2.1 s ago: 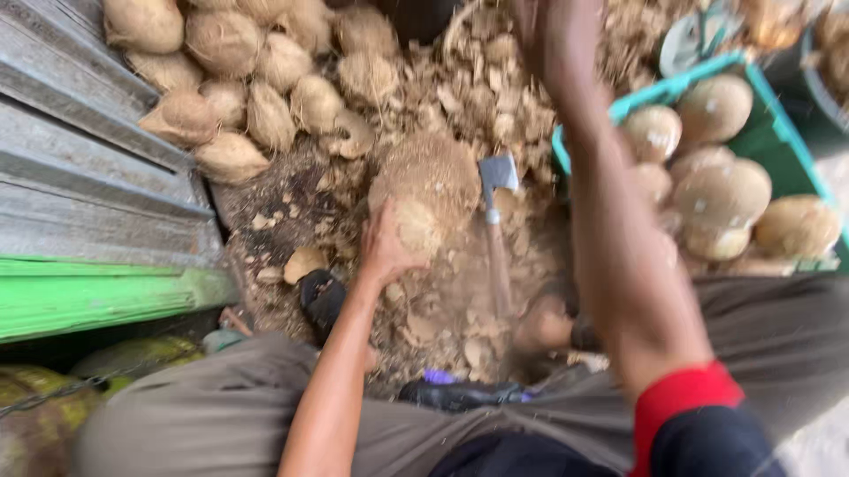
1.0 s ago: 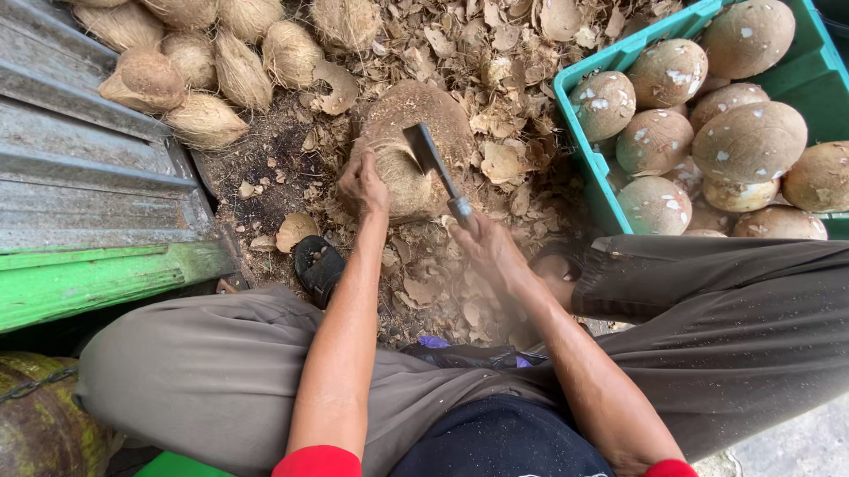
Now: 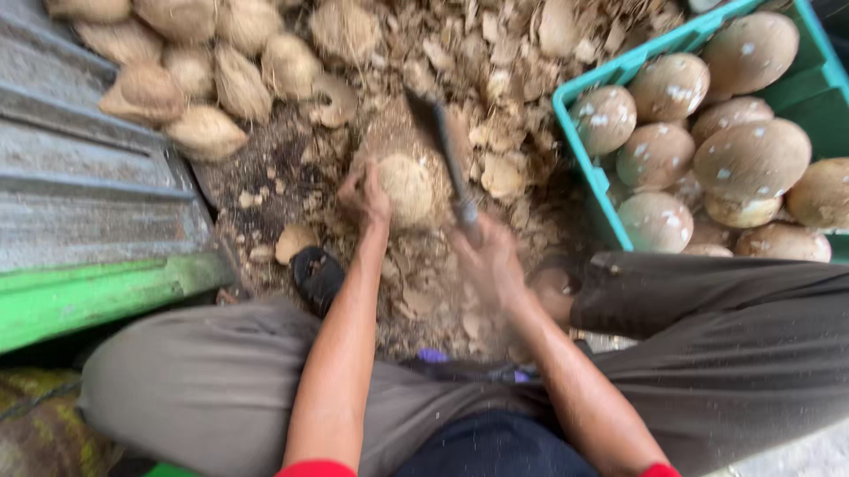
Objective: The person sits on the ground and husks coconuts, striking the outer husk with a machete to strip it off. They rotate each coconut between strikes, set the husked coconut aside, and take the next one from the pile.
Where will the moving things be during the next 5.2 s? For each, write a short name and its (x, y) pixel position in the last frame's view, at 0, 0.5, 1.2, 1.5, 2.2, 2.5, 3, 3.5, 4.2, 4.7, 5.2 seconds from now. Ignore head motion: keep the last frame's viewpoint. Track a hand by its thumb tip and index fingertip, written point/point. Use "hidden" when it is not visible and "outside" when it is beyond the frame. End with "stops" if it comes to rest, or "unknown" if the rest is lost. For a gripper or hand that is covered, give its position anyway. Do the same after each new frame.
hatchet with wooden handle: (456, 189) (446, 204) (460, 186) (444, 205) (447, 206) (463, 187) (495, 174) (451, 202) (496, 165) (472, 210) (451, 212)
left hand: (363, 157)/(370, 177) (369, 154)/(374, 180) (374, 153)/(375, 160) (380, 157)/(380, 174) (379, 168)/(366, 159) (372, 152)/(385, 171) (373, 159)/(379, 170) (372, 160)/(377, 172) (372, 151)/(376, 178) (377, 156)/(384, 176) (379, 160)/(385, 173)
right hand: (451, 230)/(454, 243) (443, 234)/(450, 232) (450, 227)/(455, 243) (439, 223)/(440, 233) (449, 239)/(450, 233) (460, 229)/(465, 241) (458, 222)/(471, 249) (446, 233)/(450, 249) (465, 216)/(469, 235) (450, 234)/(451, 254) (454, 237)/(452, 233)

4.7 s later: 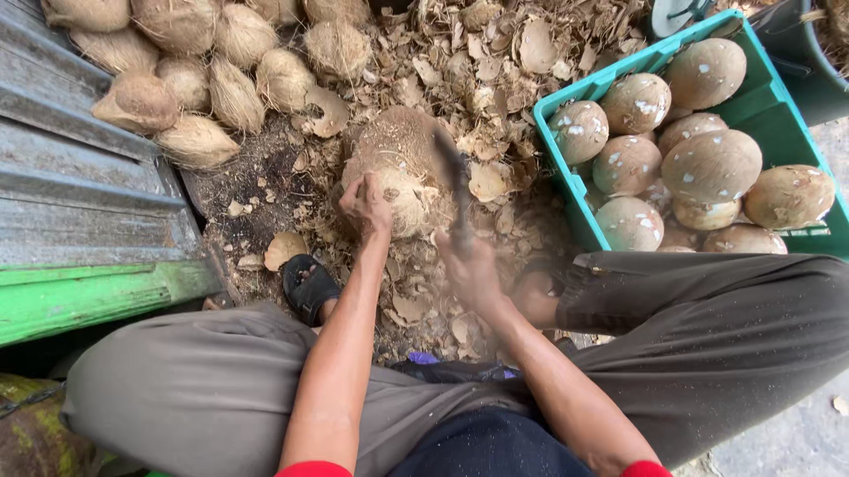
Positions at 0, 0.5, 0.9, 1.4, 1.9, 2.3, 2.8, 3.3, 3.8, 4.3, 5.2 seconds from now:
hatchet with wooden handle: (460, 215) (440, 219) (453, 225) (469, 180) (484, 184) (461, 190) (435, 223) (444, 209) (487, 203) (428, 209) (446, 204)
light brown coconut: (394, 203) (397, 202) (388, 205) (394, 199) (394, 196) (397, 197) (396, 207) (388, 212) (376, 207) (380, 203) (387, 207)
left hand: (367, 165)/(373, 185) (369, 169)/(374, 182) (365, 173)/(370, 184) (367, 163)/(372, 191) (369, 163)/(369, 189) (367, 170)/(367, 197) (373, 173)/(377, 189) (383, 190)/(364, 186) (378, 189)/(353, 184) (355, 171)/(361, 187) (366, 173)/(371, 182)
right hand: (439, 238)/(440, 258) (442, 243)/(440, 240) (453, 245)/(454, 258) (456, 229)/(461, 240) (445, 234)/(452, 258) (434, 233)/(442, 256) (439, 243)/(440, 252) (443, 240)/(451, 248) (476, 219)/(482, 218) (427, 243)/(443, 262) (443, 235)/(445, 242)

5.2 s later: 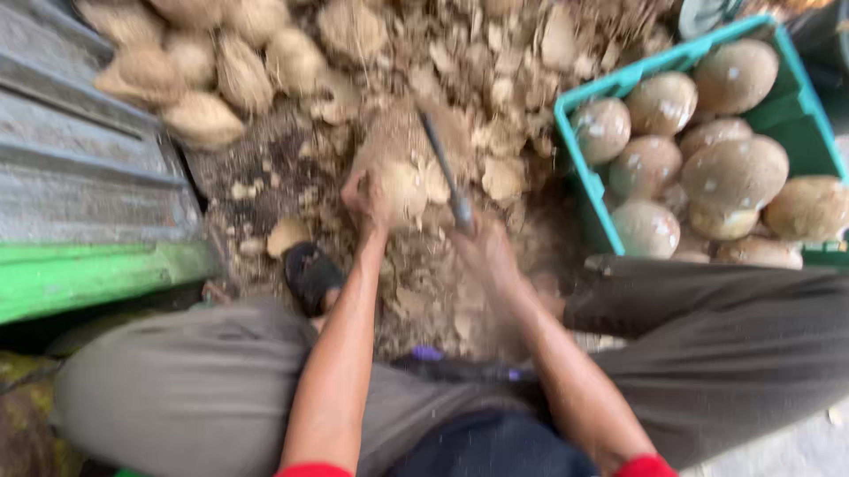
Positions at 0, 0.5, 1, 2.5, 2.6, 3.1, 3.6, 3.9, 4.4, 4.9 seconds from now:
hatchet with wooden handle: (454, 193) (456, 203) (437, 196) (458, 185) (486, 177) (448, 208) (454, 204) (447, 200) stops
left hand: (372, 158)/(378, 167) (379, 170)/(367, 171) (372, 154)/(375, 164) (376, 162)/(379, 162) (377, 163)/(381, 168) (378, 161)/(381, 168) (373, 166)/(373, 164) (387, 172)/(364, 172) (370, 158)/(368, 160) (371, 172)/(368, 178)
right hand: (450, 226)/(451, 233) (455, 236)/(457, 238) (435, 242)/(440, 255) (448, 227)/(455, 235) (453, 220)/(459, 242) (442, 235)/(448, 248) (448, 234)/(450, 234) (443, 231)/(455, 240) (442, 229)/(447, 246) (437, 236)/(434, 249)

